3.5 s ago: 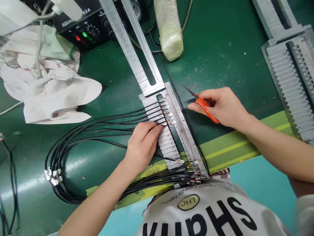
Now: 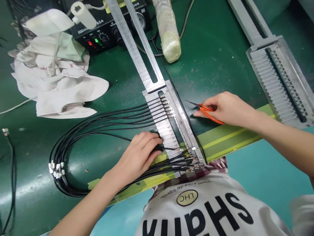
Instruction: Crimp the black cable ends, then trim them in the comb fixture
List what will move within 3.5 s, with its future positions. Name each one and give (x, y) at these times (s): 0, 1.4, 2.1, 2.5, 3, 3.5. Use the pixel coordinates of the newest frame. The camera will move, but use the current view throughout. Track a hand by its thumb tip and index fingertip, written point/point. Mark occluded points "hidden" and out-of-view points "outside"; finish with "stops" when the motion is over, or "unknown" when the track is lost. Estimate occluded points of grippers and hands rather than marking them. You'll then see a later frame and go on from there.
orange-handled pliers: (205, 110) (205, 109) (213, 103) (212, 101) stops
bundle of black cables with metal ends: (83, 128) (83, 128) (70, 138) (65, 138) (69, 132) (75, 128)
left hand: (159, 150)/(164, 143) (151, 140)/(159, 129) (149, 166)/(149, 159) (129, 179)/(129, 171) (101, 202)/(108, 191) (127, 168)/(129, 160)
right hand: (195, 115)/(213, 117) (193, 113)/(211, 115) (219, 106)/(218, 94) (187, 144)/(178, 130) (180, 174)/(163, 171) (184, 141)/(173, 136)

